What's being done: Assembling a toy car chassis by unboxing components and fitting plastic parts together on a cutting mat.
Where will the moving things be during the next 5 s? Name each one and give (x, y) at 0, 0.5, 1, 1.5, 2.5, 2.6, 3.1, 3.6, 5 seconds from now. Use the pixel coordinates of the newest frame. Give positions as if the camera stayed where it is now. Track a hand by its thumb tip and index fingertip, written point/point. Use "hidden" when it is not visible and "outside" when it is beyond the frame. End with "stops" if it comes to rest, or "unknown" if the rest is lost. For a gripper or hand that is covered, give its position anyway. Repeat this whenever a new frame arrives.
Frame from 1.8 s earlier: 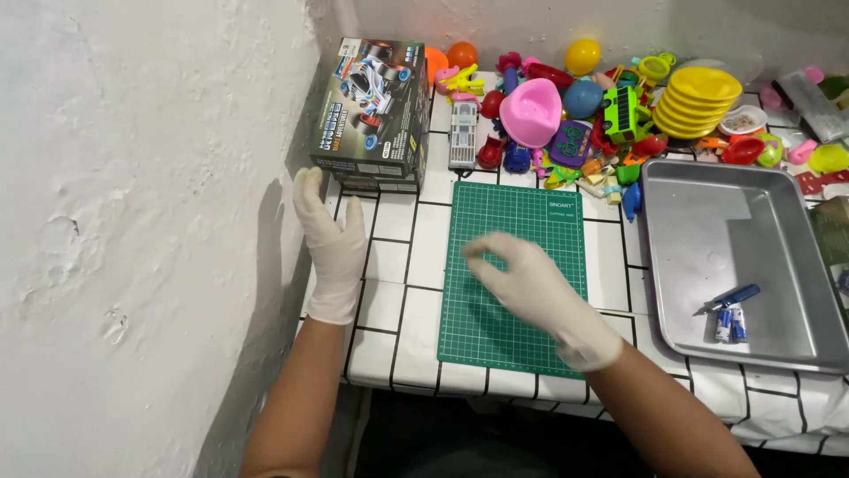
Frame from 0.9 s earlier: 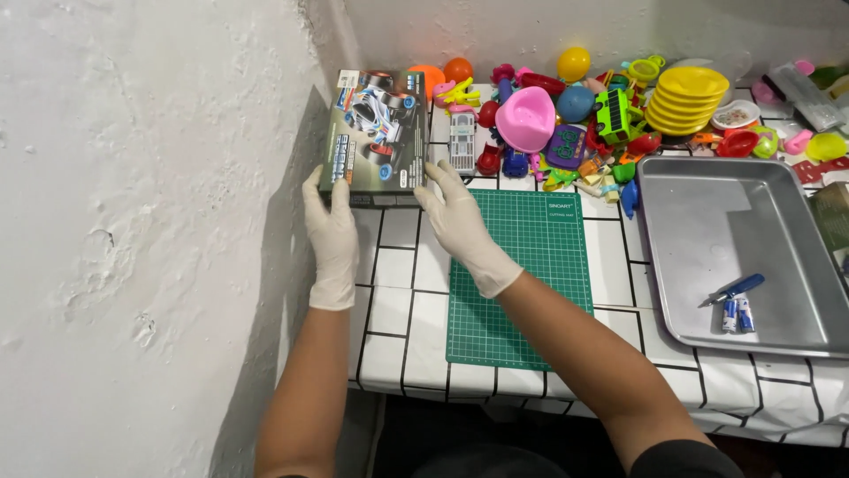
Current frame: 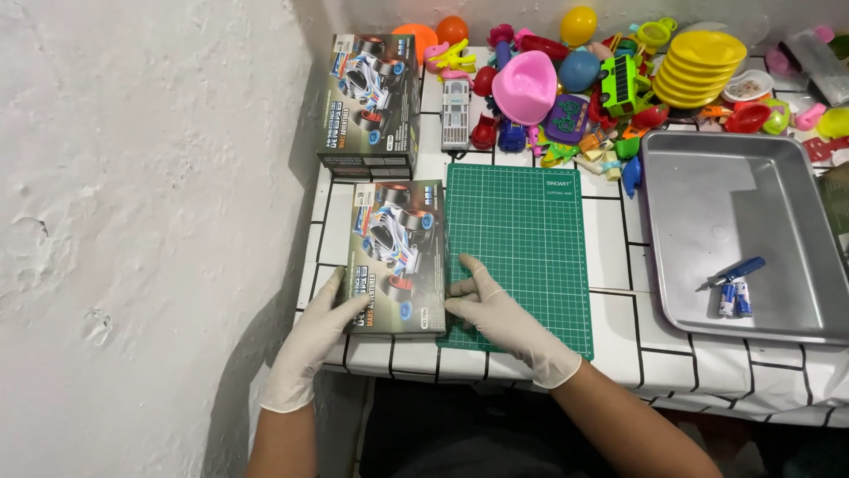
printed toy car box lid: (398, 258) (401, 249) (408, 247) (409, 246) (358, 241) (355, 241) (363, 251) (371, 256) (380, 252)
grey cardboard box base: hidden hidden hidden hidden (503, 259) (541, 254) (776, 190) (741, 192) (825, 185)
black toy car chassis: hidden hidden hidden hidden (526, 288) (558, 286) (733, 226) (712, 235) (740, 245)
red toy car body shell: hidden hidden hidden hidden (475, 267) (509, 262) (787, 200) (742, 203) (687, 194)
white-backed sticker sheet: hidden hidden hidden hidden (492, 297) (525, 294) (809, 212) (763, 228) (719, 215)
left hand: (381, 289)/(345, 260) (408, 342)/(348, 251) (389, 328)/(371, 268) (391, 327)/(363, 266) (359, 334)/(332, 299) (356, 335)/(330, 305) (357, 329)/(326, 307) (362, 338)/(328, 309) (384, 337)/(386, 336)
right hand: (443, 308)/(462, 261) (457, 301)/(468, 257) (467, 313)/(469, 259) (451, 339)/(456, 280) (575, 309)/(550, 277) (622, 309)/(593, 274) (848, 264)/(831, 223) (812, 244)/(836, 209) outside

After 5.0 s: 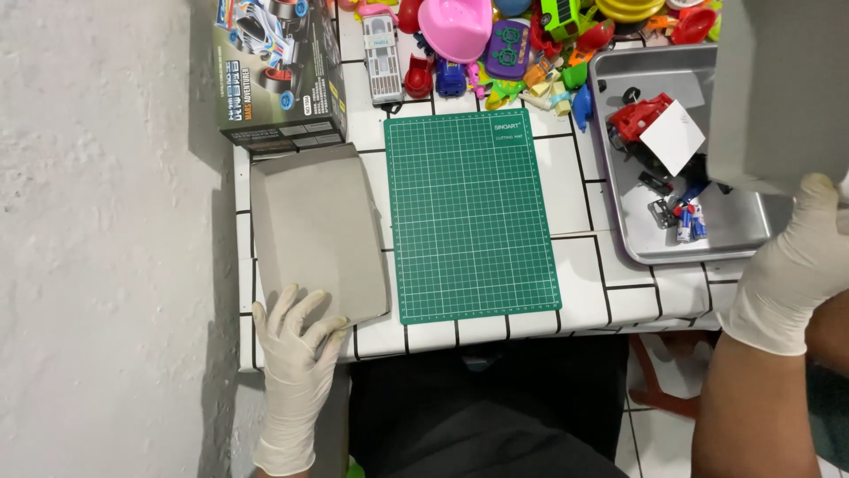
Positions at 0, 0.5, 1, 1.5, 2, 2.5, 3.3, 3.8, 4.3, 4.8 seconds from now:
grey cardboard box base: (783, 93) (527, 176) (325, 234) (323, 238) (322, 230) stops
left hand: (341, 326)/(343, 326) (360, 340)/(325, 299) (336, 346)/(271, 298) (316, 326)/(267, 276) (313, 315)/(257, 269) (321, 312)/(267, 270) (289, 311)/(266, 277) (301, 311)/(274, 279) (307, 305)/(282, 276) (303, 303)/(280, 276)
right hand: (809, 180)/(845, 157) (626, 232)/(607, 181) (402, 344)/(402, 249) (385, 321)/(387, 261) (386, 310)/(385, 253) (386, 303)/(392, 249) (397, 285)/(403, 247) (444, 282)/(441, 252) (514, 260)/(539, 230) (519, 258)/(536, 235)

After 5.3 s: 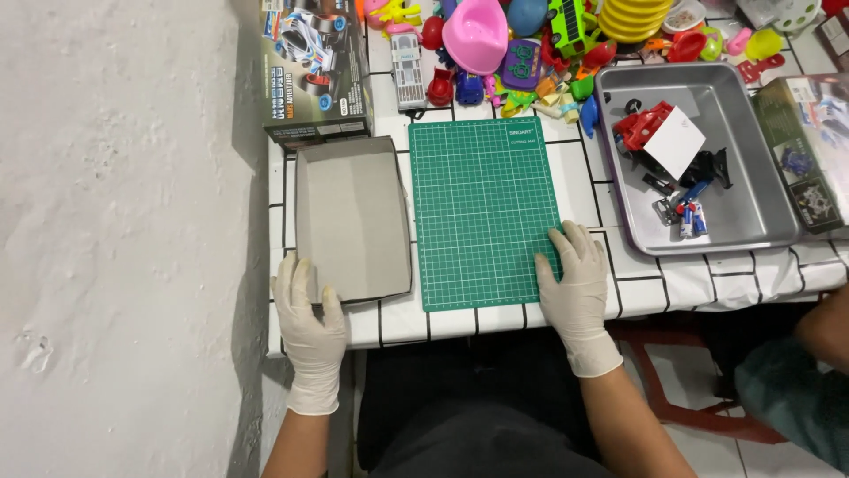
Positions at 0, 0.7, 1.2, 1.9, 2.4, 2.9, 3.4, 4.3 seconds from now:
black toy car chassis: (696, 167) (702, 165) (716, 152) (751, 168) (557, 193) (472, 205) stops
left hand: (329, 287)/(307, 260) (390, 232)/(387, 219) (468, 222)/(472, 211) (466, 234)/(470, 221) (493, 230)/(489, 193) (495, 263)/(487, 220) (473, 258)/(476, 213) (482, 247)/(479, 209)
right hand: (537, 258)/(551, 232) (742, 178)/(751, 166) (768, 159)/(778, 145) (820, 151)/(815, 128) (596, 145)/(579, 138) (479, 170)/(475, 162) (489, 270)/(496, 195) (497, 256)/(500, 201)

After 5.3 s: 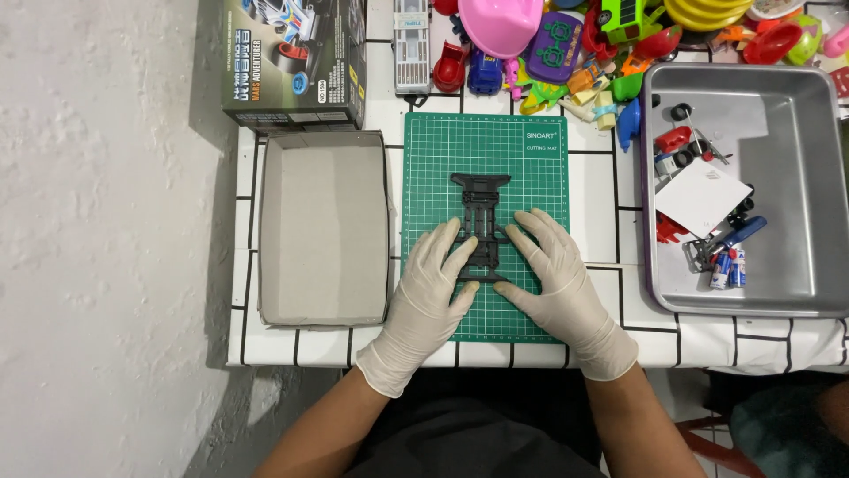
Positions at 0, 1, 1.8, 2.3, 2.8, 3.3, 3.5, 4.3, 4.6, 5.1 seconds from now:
black toy car chassis: (479, 227) (490, 240) (518, 274) stops
red toy car body shell: (669, 228) (669, 228) (669, 228) (719, 227) (750, 230) (629, 268) (600, 270) (549, 231) (541, 227) (531, 225)
left hand: (477, 281)/(477, 238) (475, 281)/(477, 237) (477, 283)/(471, 239) (476, 282)/(473, 241) (477, 285)/(472, 243) (564, 327)/(563, 263) (583, 332)/(585, 261) (541, 279)/(529, 219) (533, 274)/(519, 213) (526, 267)/(517, 217)
right hand: (493, 286)/(506, 225) (492, 286)/(504, 226) (687, 254)/(685, 228) (709, 226)/(718, 221) (793, 226)/(813, 207) (667, 229)/(669, 208) (622, 230)/(639, 207) (541, 288)/(576, 219) (535, 283)/(562, 215) (532, 273)/(548, 221)

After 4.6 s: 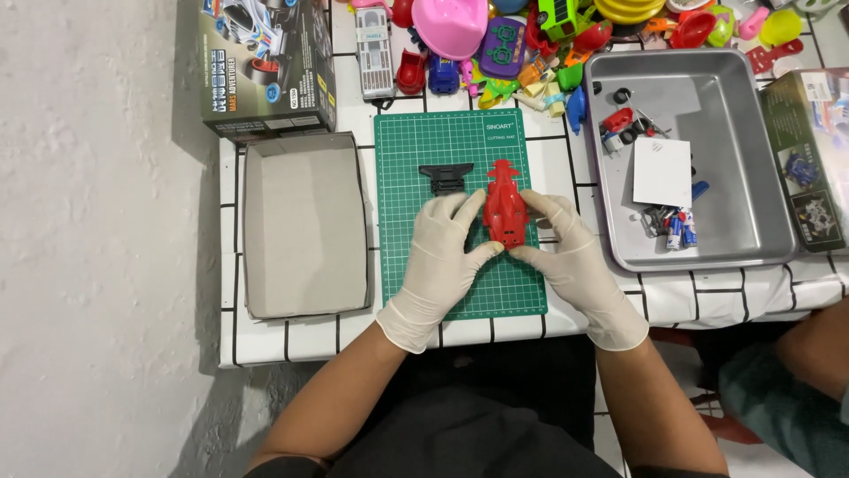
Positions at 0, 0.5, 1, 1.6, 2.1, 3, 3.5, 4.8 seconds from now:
small red roller: hidden hidden hidden hidden hidden hidden (670, 225) (668, 194)
left hand: (501, 249)/(482, 193) (495, 245)/(482, 199) (495, 240)/(481, 197) (489, 239)/(477, 193) (551, 232)/(549, 192) (673, 210)/(668, 213) (660, 209)/(658, 208) (607, 208)/(613, 197)
right hand: (503, 256)/(521, 191) (502, 250)/(510, 200) (499, 246)/(510, 196) (498, 243)/(507, 194) (640, 200)/(634, 197) (681, 224)/(684, 223) (683, 218)/(686, 215) (671, 208)/(669, 207)

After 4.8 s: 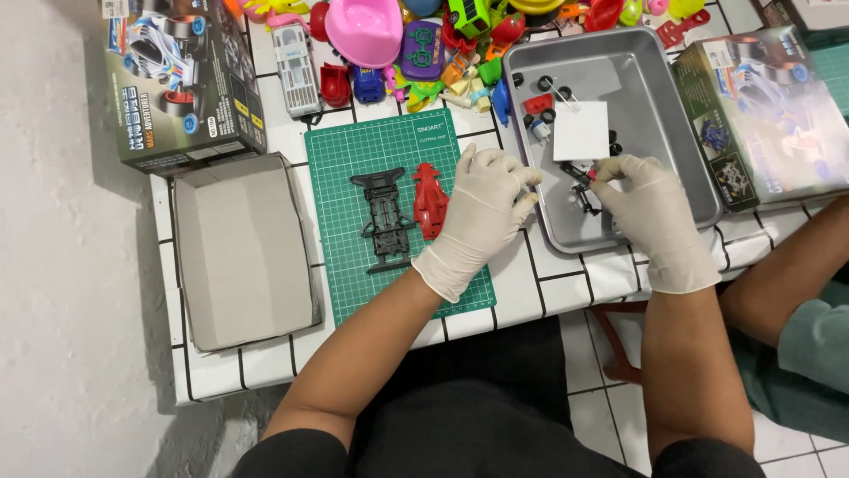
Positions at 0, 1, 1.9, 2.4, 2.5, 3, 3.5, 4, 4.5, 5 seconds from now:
small red roller: (593, 174) (593, 170) (593, 157) (366, 252) (346, 259) (339, 259) (339, 257) (341, 252) (342, 247) (339, 240)
left hand: (536, 194)/(541, 184) (526, 202)/(532, 191) (381, 260)/(382, 239) (322, 296)/(304, 273) (319, 297)/(301, 274) (303, 297)/(287, 270) (323, 293)/(312, 271) (357, 290)/(342, 262) (352, 282)/(336, 253) (353, 274)/(337, 247)
right hand: (599, 187)/(597, 186) (599, 172)/(595, 174) (603, 158)/(602, 154) (369, 254)/(364, 247) (347, 262)/(348, 252) (344, 260)/(347, 254) (352, 261)/(350, 255) (361, 260)/(362, 253) (352, 250)/(351, 243) (352, 246)/(351, 239)

